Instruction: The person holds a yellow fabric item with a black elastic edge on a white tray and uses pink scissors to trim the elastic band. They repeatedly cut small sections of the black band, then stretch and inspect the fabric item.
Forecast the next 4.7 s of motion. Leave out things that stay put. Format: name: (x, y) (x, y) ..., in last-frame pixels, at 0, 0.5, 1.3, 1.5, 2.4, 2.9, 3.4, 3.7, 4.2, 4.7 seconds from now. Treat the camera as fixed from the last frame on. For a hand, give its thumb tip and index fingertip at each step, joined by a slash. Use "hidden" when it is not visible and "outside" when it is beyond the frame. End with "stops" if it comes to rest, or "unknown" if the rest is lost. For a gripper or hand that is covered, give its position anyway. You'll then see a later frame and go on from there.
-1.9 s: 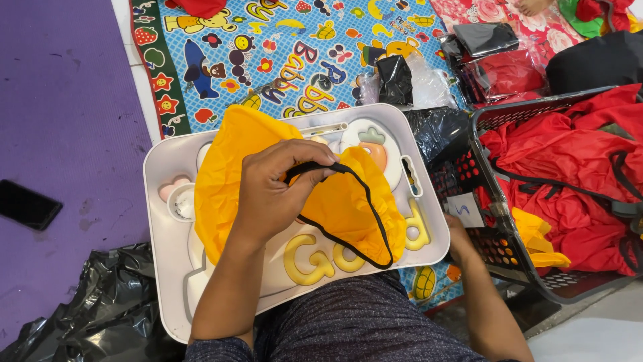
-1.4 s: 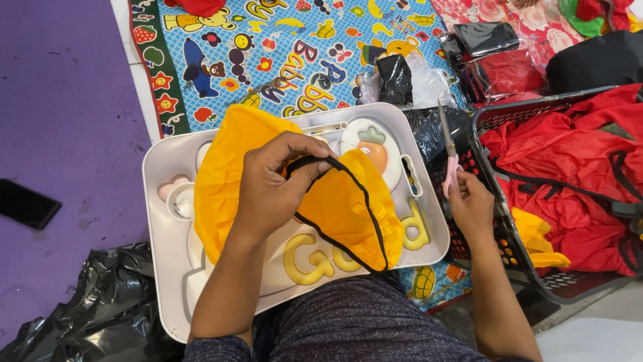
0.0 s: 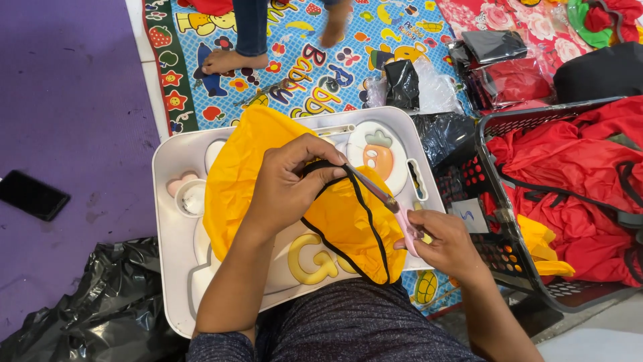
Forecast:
pink-handled scissors: (392, 204) (393, 206) (389, 206) (398, 204) (401, 202) (396, 205) (448, 184) (399, 204) (390, 204) (388, 203)
right hand: (408, 237)/(404, 222) (405, 240)/(404, 222) (400, 234)/(397, 223) (397, 244)/(404, 224) (403, 241)/(407, 220) (412, 238)/(410, 222) (432, 230)/(437, 201) (410, 239)/(414, 219) (402, 239)/(400, 220) (398, 238)/(396, 223)

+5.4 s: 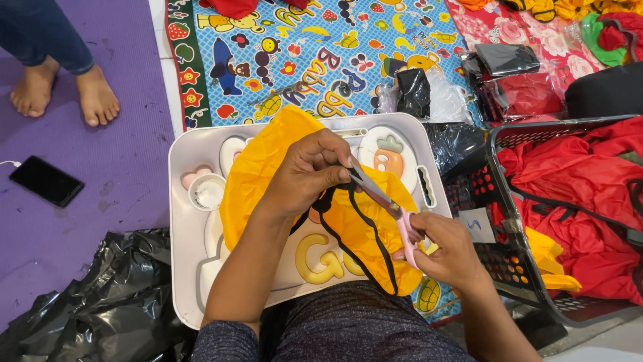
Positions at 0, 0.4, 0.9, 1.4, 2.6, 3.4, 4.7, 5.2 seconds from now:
pink-handled scissors: (394, 209) (393, 210) (412, 199) (406, 204) (417, 204) (401, 205) (402, 204) (423, 200)
right hand: (405, 244)/(403, 228) (408, 245)/(401, 230) (402, 243)/(409, 224) (418, 240)/(417, 222) (408, 247)/(417, 223) (426, 238)/(416, 223) (422, 238)/(419, 222) (415, 242)/(426, 220)

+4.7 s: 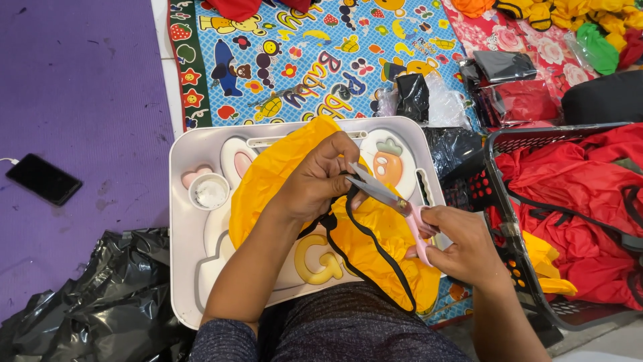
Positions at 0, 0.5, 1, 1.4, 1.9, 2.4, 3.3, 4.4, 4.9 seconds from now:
yellow fabric item with black elastic edge: (335, 213) (334, 213) (324, 206) (325, 200) (326, 192) (315, 190) (336, 199) (317, 186) (316, 180)
pink-handled scissors: (402, 206) (422, 202) (444, 190) (442, 179) (444, 208) (442, 163) (416, 125) (428, 197) (421, 206)
left hand: (354, 179)/(347, 168) (353, 175)/(348, 168) (355, 163)/(364, 160) (357, 163)/(356, 153) (340, 162)/(356, 145) (362, 173)/(361, 171) (362, 196)/(380, 174) (365, 174)/(363, 152) (360, 166)/(356, 139)
right hand: (422, 240)/(419, 224) (415, 244)/(425, 223) (429, 231)/(441, 212) (445, 220)/(449, 209) (443, 238)/(463, 235) (382, 215)/(410, 195) (393, 175)/(404, 159) (411, 229)/(435, 209) (434, 246)/(442, 225)

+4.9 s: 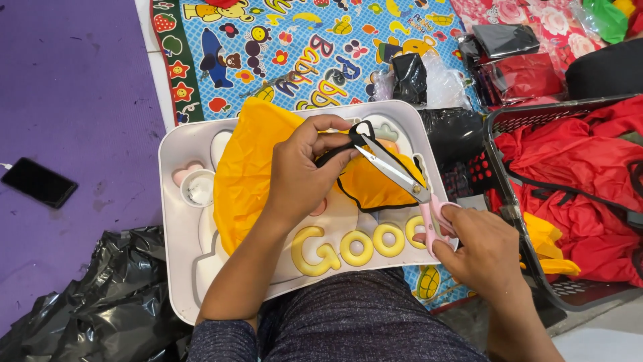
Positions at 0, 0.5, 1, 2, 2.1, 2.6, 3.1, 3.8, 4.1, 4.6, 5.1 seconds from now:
yellow fabric item with black elastic edge: (306, 171) (301, 174) (295, 171) (290, 180) (291, 180) (298, 190) stops
pink-handled scissors: (420, 193) (425, 188) (415, 192) (410, 187) (410, 187) (417, 182) (420, 189) (422, 185) (425, 182) (421, 186) (436, 185)
right hand: (434, 234)/(441, 212) (434, 230)/(441, 213) (421, 233)/(435, 214) (426, 229)/(434, 208) (426, 228)/(433, 209) (426, 211)/(438, 198) (427, 227)/(440, 207) (436, 226)/(445, 209) (439, 227)/(446, 206) (436, 230)/(445, 207) (447, 229)/(456, 209)

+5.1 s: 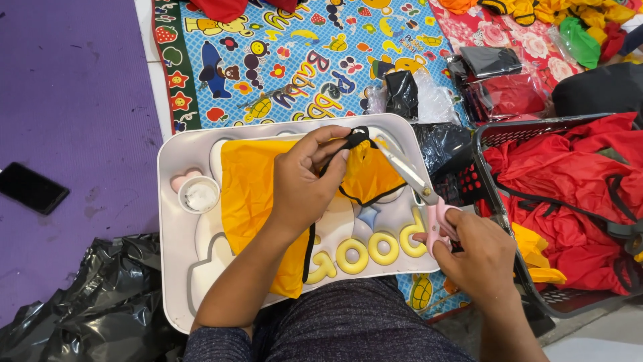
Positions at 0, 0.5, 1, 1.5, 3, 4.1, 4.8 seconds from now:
pink-handled scissors: (427, 194) (430, 194) (434, 196) (433, 195) (409, 190) (402, 190) (431, 198)
left hand: (345, 159)/(346, 132) (343, 154)/(355, 143) (341, 160)/(356, 148) (339, 156)/(348, 141) (341, 153)/(348, 127) (337, 155)/(346, 124) (336, 157)/(346, 143)
right hand: (438, 237)/(446, 217) (448, 227)/(458, 213) (452, 229)/(466, 211) (450, 229)/(465, 212) (420, 223)/(432, 210) (410, 221)/(423, 207) (442, 246)/(451, 221)

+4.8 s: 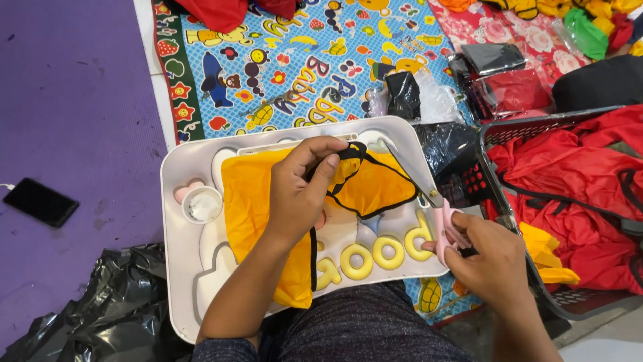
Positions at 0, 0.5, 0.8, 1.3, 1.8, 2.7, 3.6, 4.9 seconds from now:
yellow fabric item with black elastic edge: (296, 205) (300, 209) (301, 210) (302, 215) (301, 213) (299, 218) (300, 218) (291, 214)
pink-handled scissors: (434, 197) (427, 202) (417, 208) (419, 203) (448, 196) (443, 193) (439, 191) (405, 200)
left hand: (334, 161)/(343, 147) (348, 177)/(341, 150) (338, 179)/(338, 147) (344, 184)/(343, 148) (351, 183)/(348, 146) (345, 179)/(349, 144) (347, 167)/(350, 151) (339, 159)/(337, 129)
right hand: (446, 246)/(455, 221) (446, 245)/(451, 223) (437, 243)/(443, 222) (429, 235)/(445, 215) (470, 231)/(477, 213) (485, 222)/(488, 202) (444, 243)/(454, 218) (411, 235)/(427, 220)

